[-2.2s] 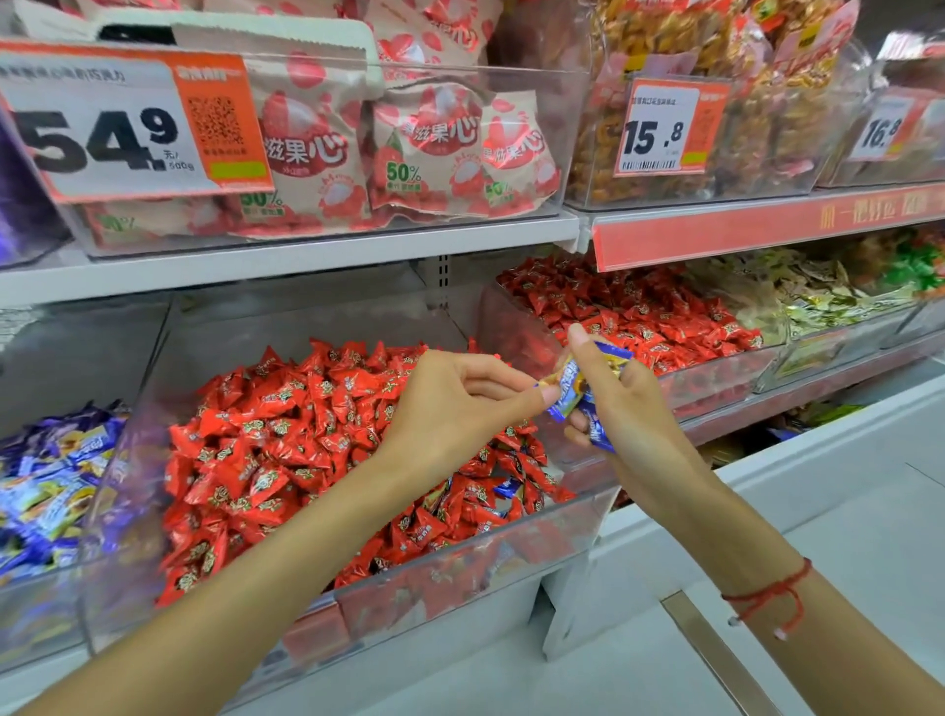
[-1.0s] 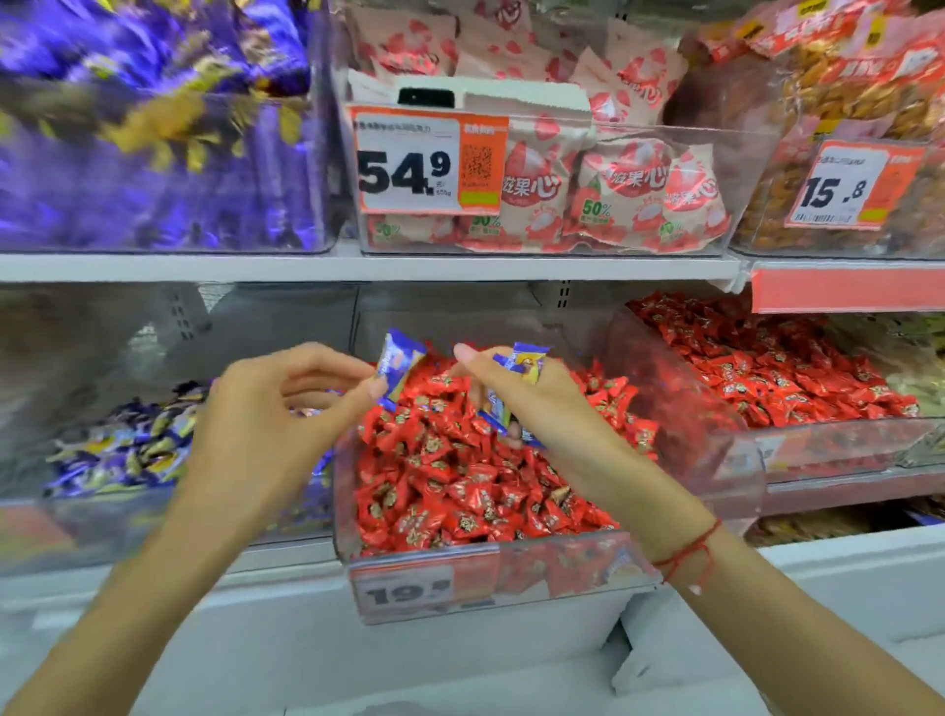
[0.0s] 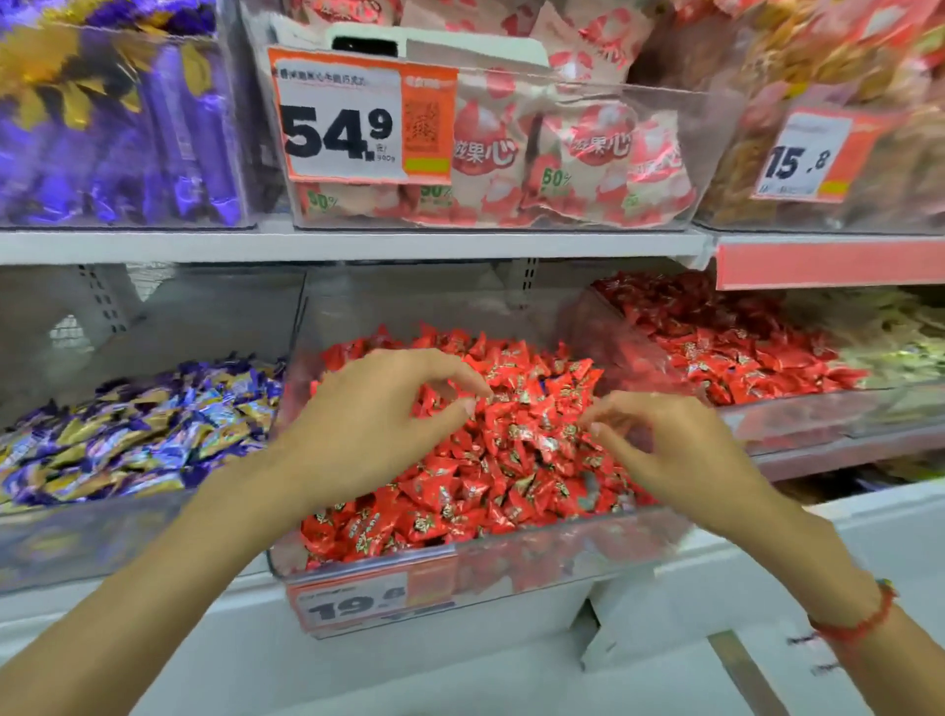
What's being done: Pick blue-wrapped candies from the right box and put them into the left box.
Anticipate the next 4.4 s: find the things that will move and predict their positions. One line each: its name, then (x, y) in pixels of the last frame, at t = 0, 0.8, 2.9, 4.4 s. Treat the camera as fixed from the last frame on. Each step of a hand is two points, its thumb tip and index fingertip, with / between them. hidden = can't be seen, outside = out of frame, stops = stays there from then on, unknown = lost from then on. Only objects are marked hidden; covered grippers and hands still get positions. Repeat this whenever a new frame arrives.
bunch of blue-wrapped candies: hidden hidden (491, 403) (472, 379)
left hand: (483, 402)/(496, 389) (520, 420)/(517, 393) (494, 395)/(494, 394) (493, 378)/(493, 382)
right hand: (586, 429)/(574, 429) (585, 469)/(568, 467) (584, 471)/(576, 445) (490, 418)/(497, 387)

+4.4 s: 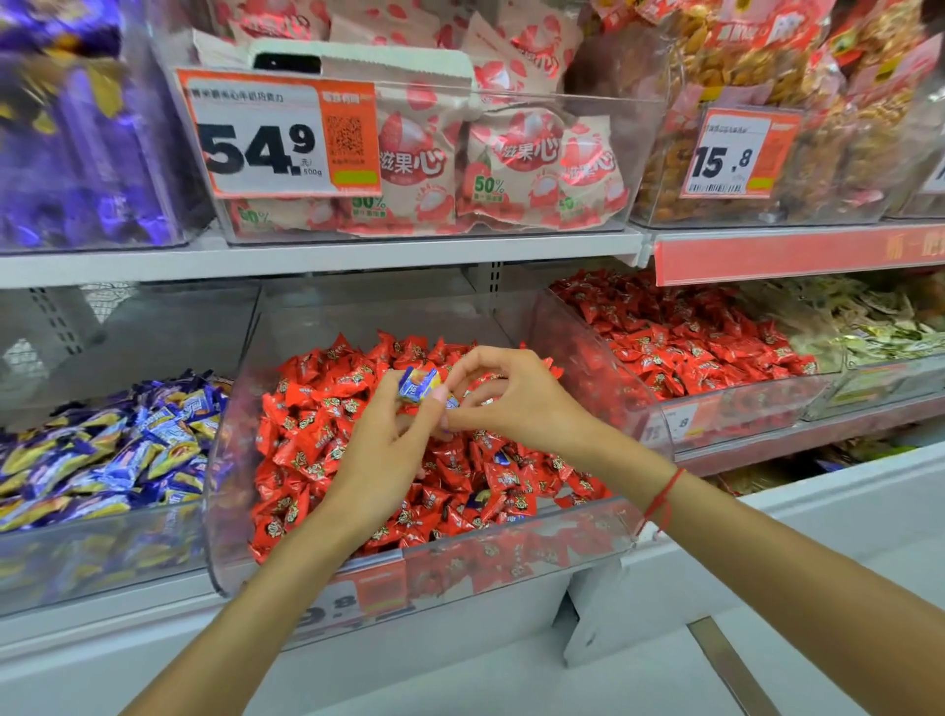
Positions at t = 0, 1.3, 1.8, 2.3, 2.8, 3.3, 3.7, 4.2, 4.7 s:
bunch of blue-wrapped candies: (419, 385) (434, 394) (414, 382) (403, 371) (338, 398) (121, 392) hidden hidden hidden
blue-wrapped candy: (478, 499) (478, 499) (478, 499) (478, 499) (479, 506) (359, 367) hidden hidden hidden
left hand: (440, 383)/(441, 387) (421, 387)/(433, 383) (427, 379)/(429, 368) (423, 380)/(421, 363) (368, 400)/(363, 385) (156, 398)/(149, 385) (129, 414)/(88, 351) (486, 462)/(510, 443) (459, 466)/(471, 427)
right hand: (439, 422)/(445, 392) (473, 401)/(484, 398) (499, 461)/(483, 455) (517, 486)/(505, 496) (497, 508)/(492, 497) (390, 380)/(378, 366) (206, 403)/(168, 371) (529, 449)/(502, 460) (521, 436)/(507, 434)

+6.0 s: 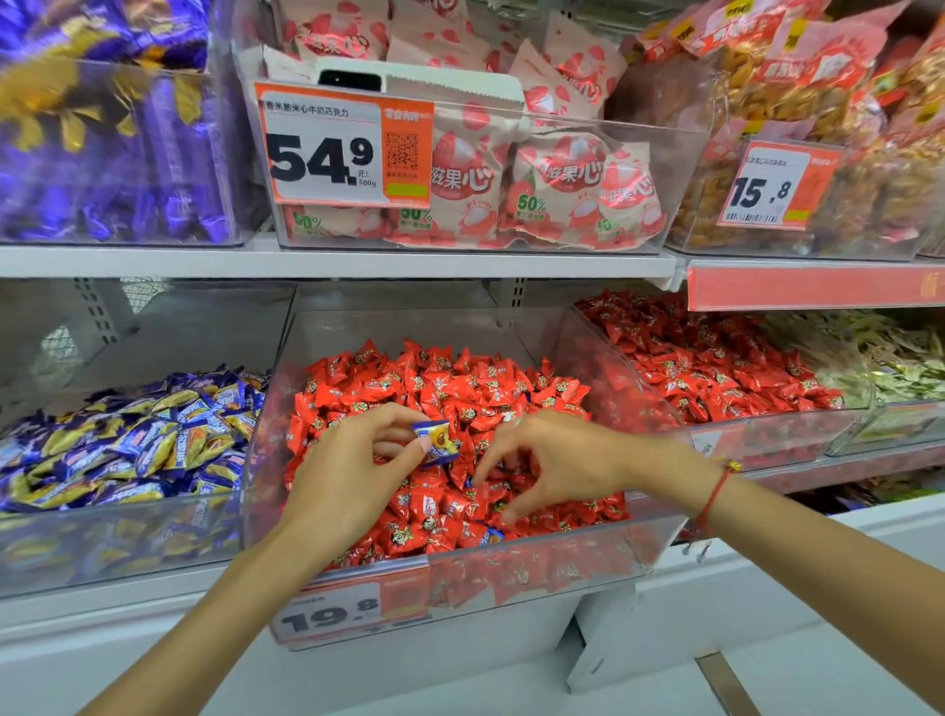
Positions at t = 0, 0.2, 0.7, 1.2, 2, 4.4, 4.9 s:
small bunch of blue-wrapped candies: (436, 441) (439, 443) (436, 444) (426, 437) (417, 421) hidden hidden
left hand: (432, 440)/(437, 427) (432, 442)/(440, 432) (430, 440)/(435, 426) (416, 432)/(419, 421) (416, 400)/(410, 415) (255, 484)/(288, 425) unknown
right hand: (500, 520)/(473, 485) (470, 547)/(445, 506) (566, 426)/(524, 435) (509, 488)/(505, 498) (498, 533)/(458, 508) (457, 444)/(424, 438) unknown

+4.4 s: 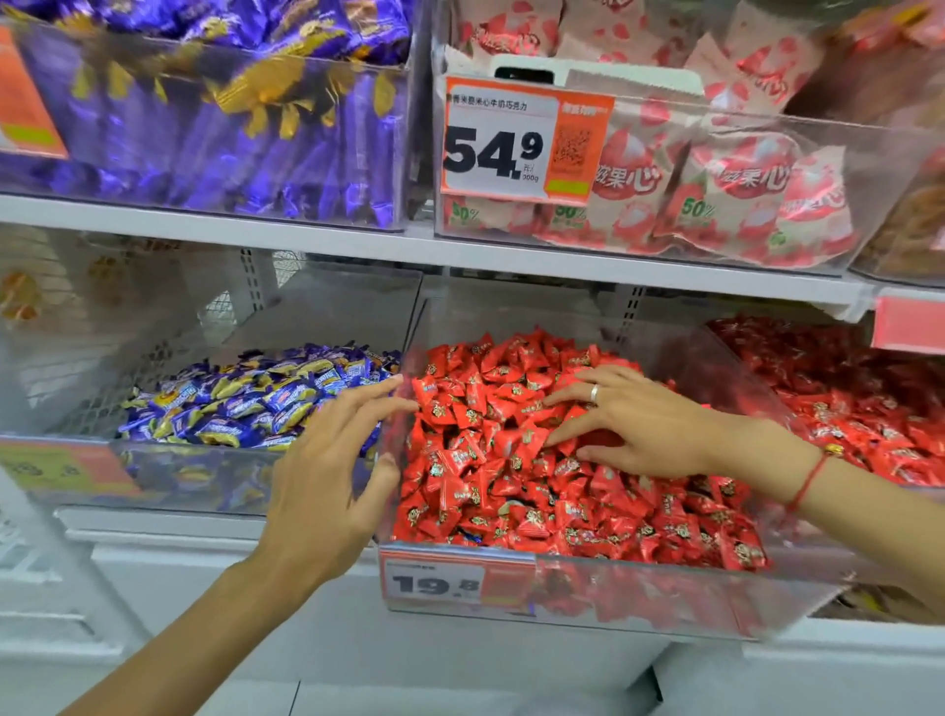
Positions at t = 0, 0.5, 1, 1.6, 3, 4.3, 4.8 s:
blue and yellow wrapped candies: hidden hidden (481, 522) (481, 522) (423, 443) (415, 425) (424, 429)
blue-wrapped candy: hidden hidden hidden hidden (496, 499) (504, 461) (503, 500)

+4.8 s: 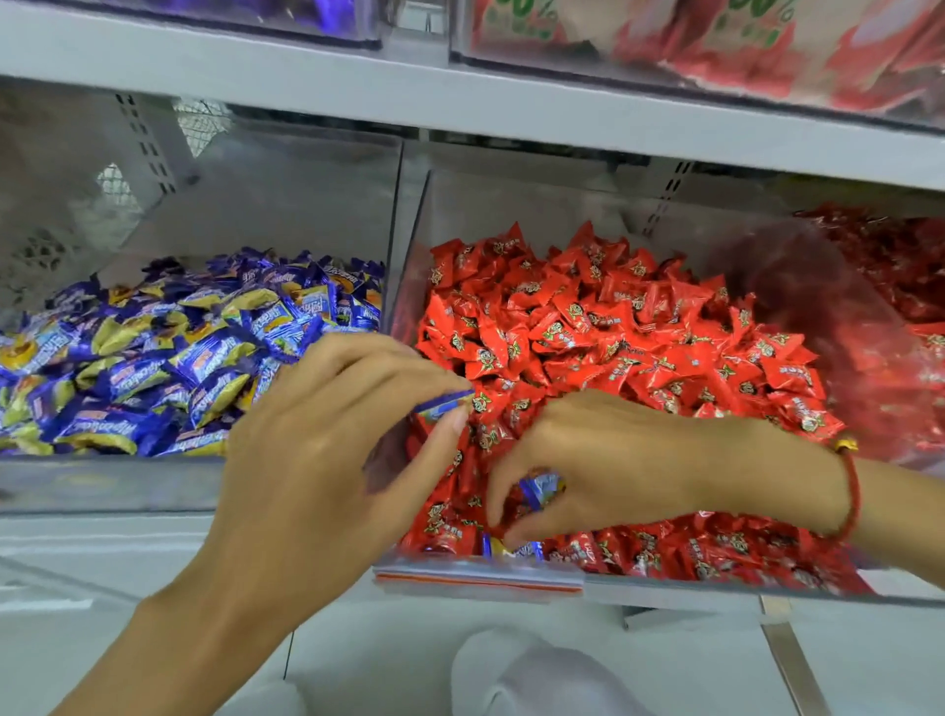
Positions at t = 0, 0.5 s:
blue-wrapped candy: (540, 489) (580, 463)
blue-wrapped candy: (512, 548) (534, 458)
right hand: (496, 520)/(479, 506) (511, 491)/(535, 471)

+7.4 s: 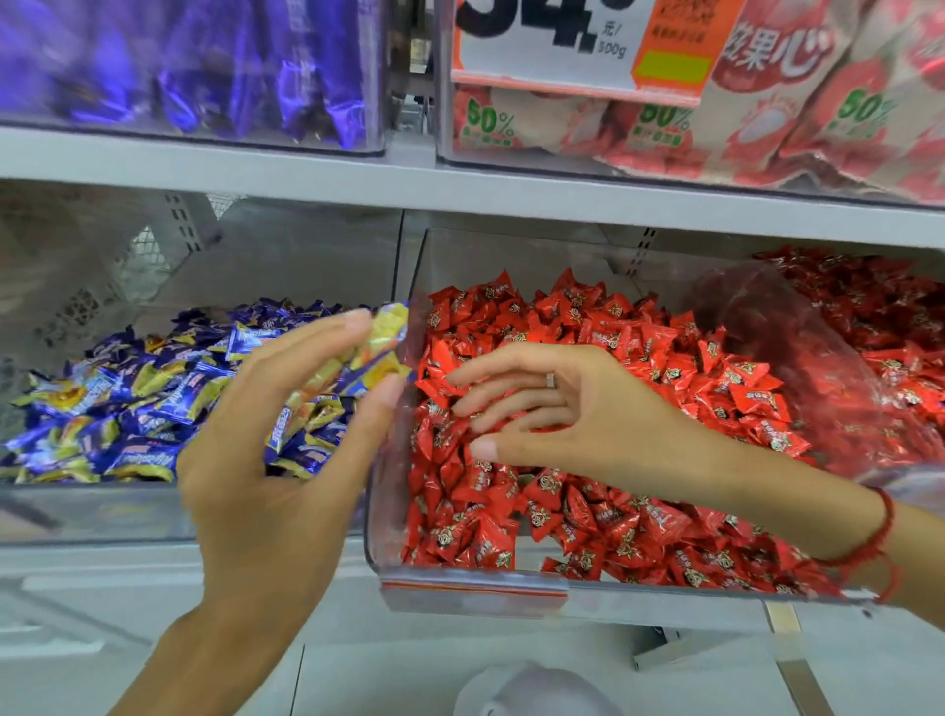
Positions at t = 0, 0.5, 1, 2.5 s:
right hand: (494, 432)/(489, 432) (653, 404)/(609, 379) (537, 508)/(540, 474) (523, 480)/(486, 442)

